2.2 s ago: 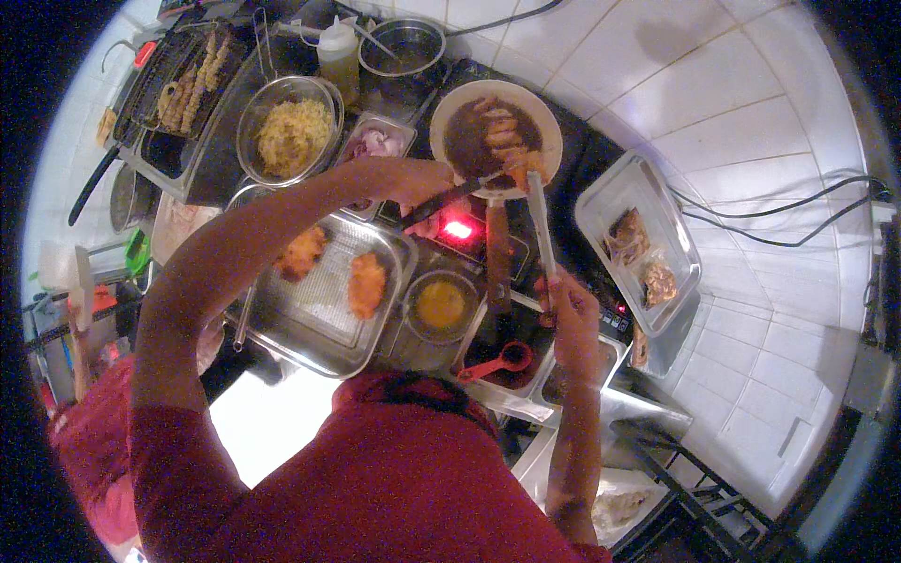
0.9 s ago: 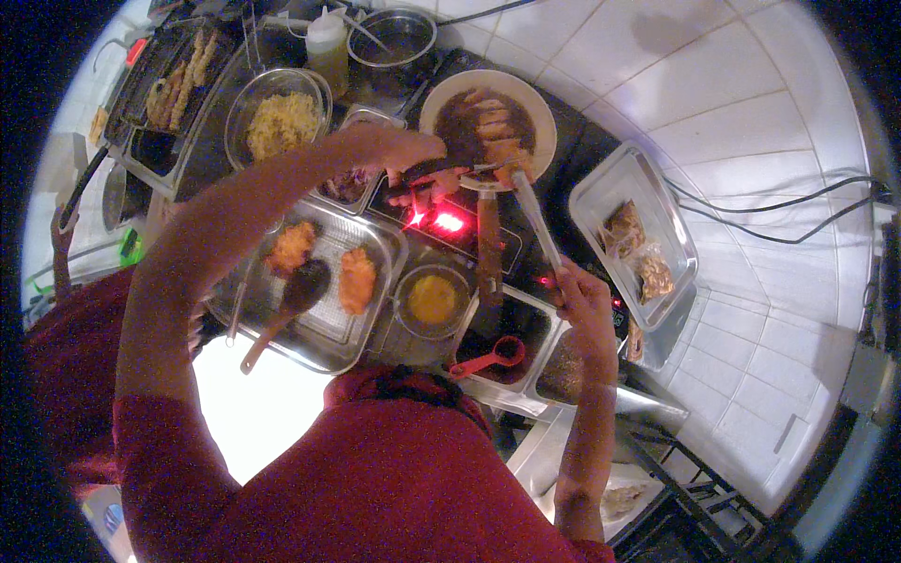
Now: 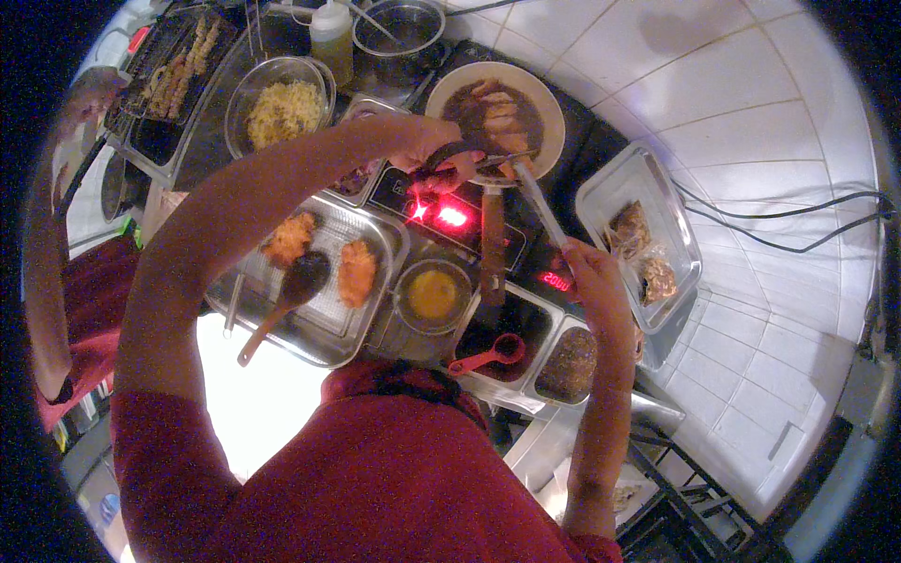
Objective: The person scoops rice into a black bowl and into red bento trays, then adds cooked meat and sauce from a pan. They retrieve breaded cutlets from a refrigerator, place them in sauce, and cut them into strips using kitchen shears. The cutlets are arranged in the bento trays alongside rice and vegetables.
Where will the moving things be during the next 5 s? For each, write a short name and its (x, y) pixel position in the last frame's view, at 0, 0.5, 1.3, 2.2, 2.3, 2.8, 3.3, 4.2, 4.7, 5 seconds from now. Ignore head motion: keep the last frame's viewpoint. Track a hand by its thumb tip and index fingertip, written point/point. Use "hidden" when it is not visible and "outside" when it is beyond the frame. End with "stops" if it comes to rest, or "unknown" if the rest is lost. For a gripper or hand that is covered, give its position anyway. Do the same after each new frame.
red and black kitchen shears: (470, 159) (414, 178) (459, 161) (461, 168) (463, 171) (465, 167) (464, 168) (471, 167) (462, 169) (446, 172)
metal tongs: (545, 215) (562, 236) (558, 237) (554, 216) (552, 218) (555, 222) (556, 222) (556, 223) (542, 222) (529, 227)
breaded cutlet: (518, 165) (540, 183) (539, 182) (546, 154) (545, 155) (532, 150) (536, 149) (537, 150) (525, 154) (508, 164)
left hand: (464, 180)/(447, 185) (446, 179)/(419, 192) (469, 169)/(436, 164) (444, 211)/(431, 214) (432, 225)/(430, 223) (427, 216)/(435, 209) (425, 221)/(429, 215) (454, 193)/(437, 202) (449, 187)/(430, 190) (437, 190)/(418, 196)
right hand: (566, 244)/(552, 251) (585, 274)/(568, 274) (580, 280)/(565, 289) (558, 269)/(547, 258) (559, 265)/(548, 254) (558, 270)/(542, 260) (561, 271)/(548, 256) (558, 273)/(550, 258) (546, 270)/(533, 268) (537, 268)/(525, 272)

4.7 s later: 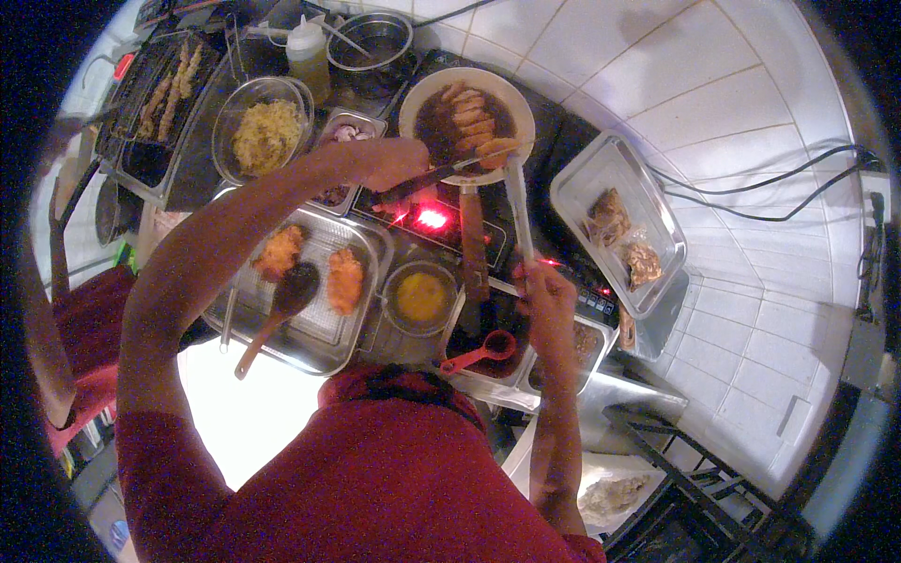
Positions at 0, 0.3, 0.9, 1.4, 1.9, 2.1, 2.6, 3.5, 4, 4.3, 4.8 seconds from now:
red and black kitchen shears: (439, 172) (424, 175) (423, 163) (437, 158) (411, 164) (340, 202) (256, 292) (282, 293) stops
metal tongs: (520, 215) (508, 223) (523, 214) (527, 198) (524, 189) (524, 182) (524, 145) (423, 206) (424, 169) (439, 170) (433, 153)
breaded cutlet: (498, 152) (483, 163) (480, 159) (479, 152) (478, 145) (472, 132) (475, 131) (475, 131) (478, 136) stops
left hand: (426, 189)/(410, 194) (415, 193)/(398, 200) (405, 193)/(387, 193) (423, 187)/(404, 188) (409, 189)/(402, 201) (339, 230)/(329, 235) (257, 314)/(245, 306) (407, 255)/(396, 228) (427, 187)/(407, 179) (406, 184)/(405, 175) (406, 155)/(399, 138)
right hand: (527, 261)/(515, 261) (519, 262)/(508, 267) (548, 245)/(536, 263) (545, 217)/(546, 244) (533, 202)/(546, 226) (535, 202)/(552, 219) (545, 180)/(553, 203) (430, 310)/(417, 273) (489, 336)/(473, 322) stops

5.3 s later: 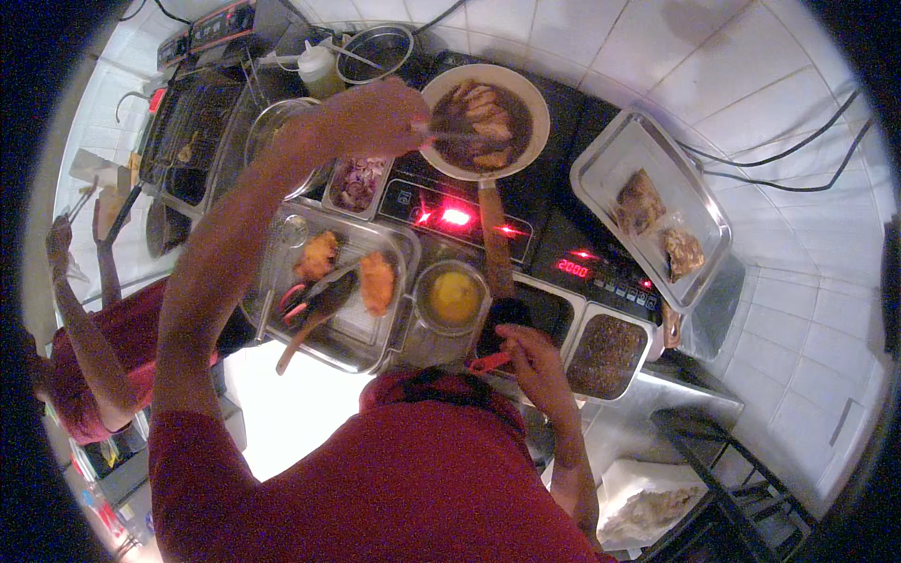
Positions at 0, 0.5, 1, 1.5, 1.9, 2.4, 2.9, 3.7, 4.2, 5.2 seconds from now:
metal tongs: (450, 137) (450, 126) (447, 154) (442, 142) (446, 142) (448, 162) (431, 144) (453, 140) (465, 120) (457, 107)
left hand: (423, 143)/(416, 126) (418, 129)/(409, 126) (425, 182)/(418, 170) (402, 146)/(387, 136) (417, 144)/(399, 137) (417, 183)/(418, 166) (403, 162)/(401, 148) (435, 148)/(427, 140) (441, 142)/(444, 130) (433, 120)/(430, 110)

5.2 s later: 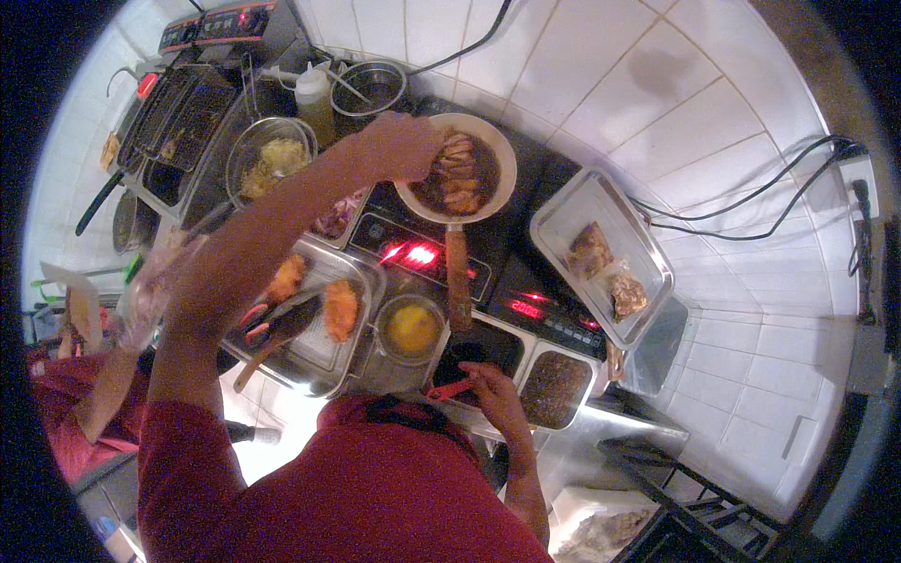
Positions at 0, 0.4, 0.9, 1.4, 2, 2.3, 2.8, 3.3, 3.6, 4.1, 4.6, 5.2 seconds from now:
metal tongs: (438, 152) (435, 145) (432, 140) (430, 133) (411, 137) (416, 139) (418, 118) (420, 123) (412, 132) (420, 117) (422, 131) (417, 120)
left hand: (415, 161)/(413, 151) (411, 156)/(414, 146) (410, 150)/(405, 144) (410, 136)/(407, 127) (388, 140)/(379, 138) (398, 149)/(395, 144) (396, 132)/(394, 124) (409, 128)/(395, 128) (399, 136)/(384, 145) (387, 136)/(396, 119) (390, 147)/(412, 125) (400, 128)/(404, 114)

